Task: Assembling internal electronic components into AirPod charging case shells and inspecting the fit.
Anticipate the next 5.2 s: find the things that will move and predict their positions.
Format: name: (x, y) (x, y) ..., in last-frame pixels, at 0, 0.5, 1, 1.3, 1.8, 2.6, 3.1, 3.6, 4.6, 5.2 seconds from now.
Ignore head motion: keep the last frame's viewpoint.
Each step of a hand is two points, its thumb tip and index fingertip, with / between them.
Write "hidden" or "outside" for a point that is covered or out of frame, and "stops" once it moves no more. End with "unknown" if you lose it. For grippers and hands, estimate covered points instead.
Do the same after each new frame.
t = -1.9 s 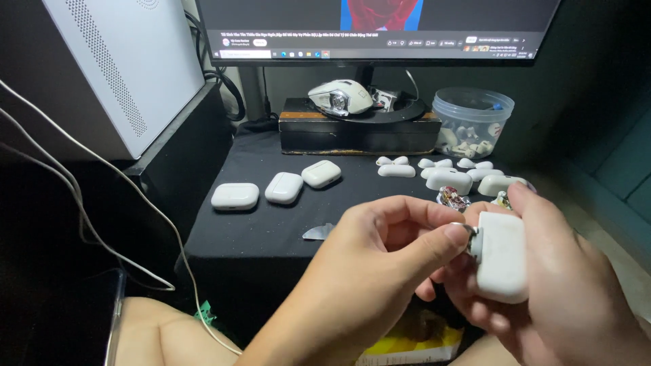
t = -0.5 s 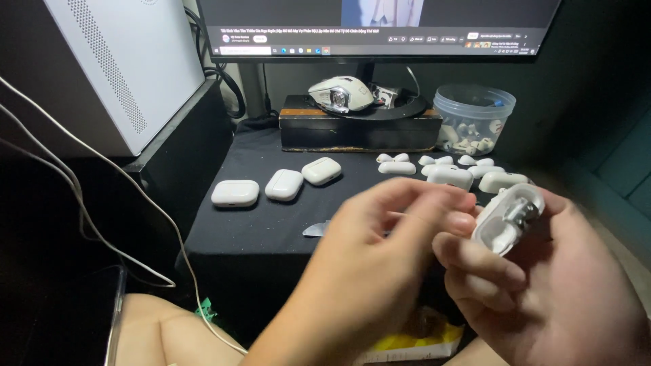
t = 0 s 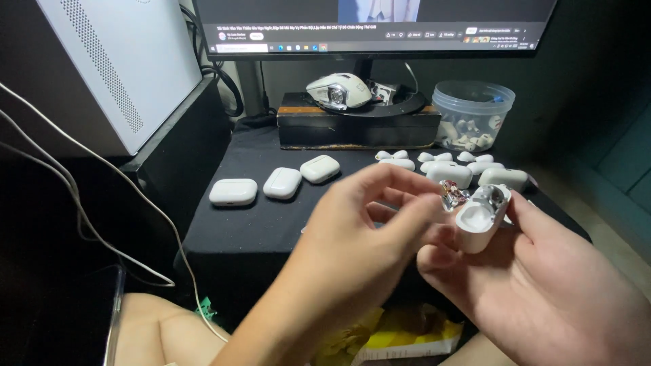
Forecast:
white charging case body: (482, 219) (472, 219) (465, 233) (473, 229) (479, 229) (465, 251) (467, 249) (455, 230) (448, 224) (443, 228)
white inner lid liner: (392, 155) (392, 155) (401, 167) (385, 184) (379, 163) hidden (452, 233) (466, 229) hidden hidden
white case lid: (399, 164) (399, 164) (402, 181) (389, 201) (389, 201) hidden hidden (397, 196) (417, 217) (427, 224)
left hand: (436, 201)/(443, 199) (390, 163)/(406, 141) (376, 181)/(382, 180) (377, 200)/(367, 200) (362, 184)/(366, 164) (435, 219)/(441, 179) (463, 238)/(443, 181) (401, 192)/(389, 189) (445, 221)/(424, 211) (451, 261)/(424, 181)
right hand: (484, 184)/(452, 195) (440, 236)/(462, 220) (462, 208)/(433, 189) (473, 199)/(433, 183) (486, 198)/(446, 187) (453, 219)/(432, 212) (473, 200)/(441, 206) (449, 253)/(430, 195) (433, 242)/(429, 183) (440, 222)/(419, 188)

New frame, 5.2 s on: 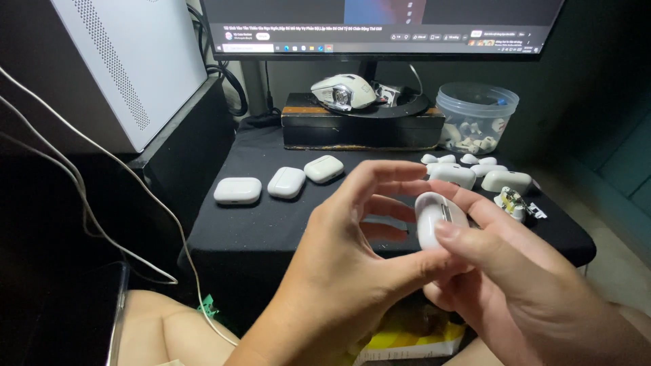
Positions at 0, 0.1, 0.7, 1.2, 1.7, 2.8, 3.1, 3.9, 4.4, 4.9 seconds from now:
white charging case body: (448, 224) (450, 222) (455, 237) (460, 245) (448, 267) (418, 279) (425, 270) (335, 185) stops
white case lid: (430, 221) (434, 218) (429, 231) (420, 236) (411, 241) (418, 236) (428, 244) hidden hidden hidden
left hand: (456, 254)/(429, 176) (453, 254)/(433, 184) (448, 283)/(449, 183) (467, 297)/(456, 187) (444, 304)/(434, 241) (406, 233)/(409, 251) (426, 243)/(421, 249) (324, 184)/(327, 178) (460, 174)/(456, 161) (443, 177)/(439, 166)
right hand: (444, 218)/(423, 185) (434, 219)/(418, 189) (412, 236)/(400, 211) (429, 248)/(419, 186) (426, 242)/(397, 239) (426, 248)/(409, 270) (431, 260)/(400, 261) (450, 250)/(435, 233) (466, 244)/(451, 232) (475, 241)/(455, 226)

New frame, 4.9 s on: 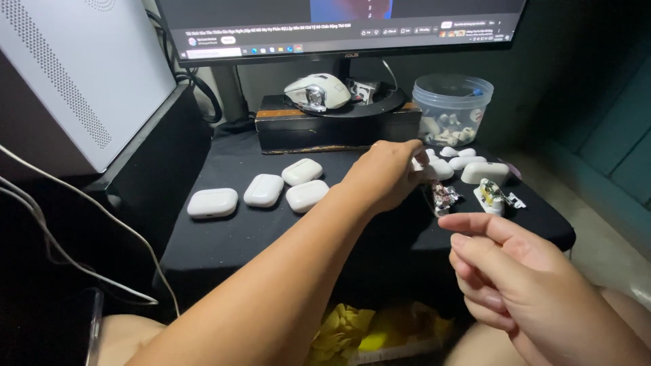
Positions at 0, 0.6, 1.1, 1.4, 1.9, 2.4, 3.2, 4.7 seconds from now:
white charging case shell: (432, 169) (465, 157) (540, 207) (532, 210) (470, 214) (462, 240) (445, 241) (505, 270)
internal assembly with red circuitry: (439, 197) (439, 197) (441, 194) (436, 162) (404, 181) (421, 221) (407, 257) (489, 235)
left hand: (425, 174)/(421, 163) (456, 174)/(451, 148) (454, 221)/(442, 173) (437, 173)/(423, 147) (399, 176)/(406, 160) (430, 185)/(434, 181) (433, 208)/(443, 252) (507, 205)/(479, 220)
right hand: (458, 240)/(438, 225) (486, 221)/(462, 212) (559, 197)/(529, 197) (555, 198)/(525, 189) (504, 192)/(467, 183) (485, 209)/(445, 203) (430, 166)/(386, 153) (509, 199)/(436, 187)

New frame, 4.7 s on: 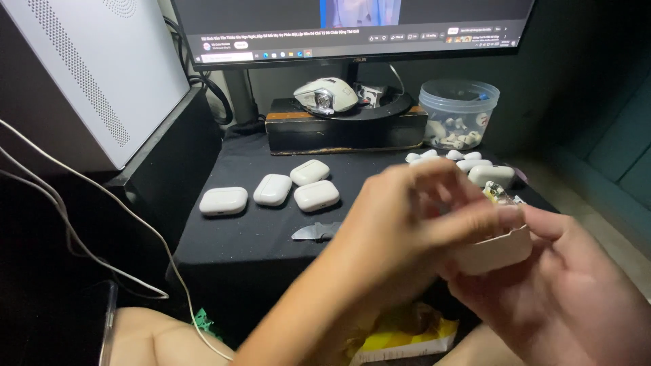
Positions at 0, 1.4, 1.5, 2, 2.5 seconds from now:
white charging case shell: (492, 251) (499, 246) (499, 246) (478, 254) (472, 263)
internal assembly with red circuitry: (488, 232) (492, 225) (491, 225) (470, 235) (462, 245)
small metal hinge: hidden (450, 207) (447, 200) (449, 213) (433, 233)
left hand: (505, 202)/(479, 217) (454, 207)/(446, 194) (449, 198)/(443, 183) (437, 208)/(442, 203) (436, 239)/(436, 239)
right hand: (508, 198)/(437, 185) (530, 210)/(477, 208) (527, 210)/(476, 210) (496, 216)/(440, 219) (481, 224)/(431, 231)

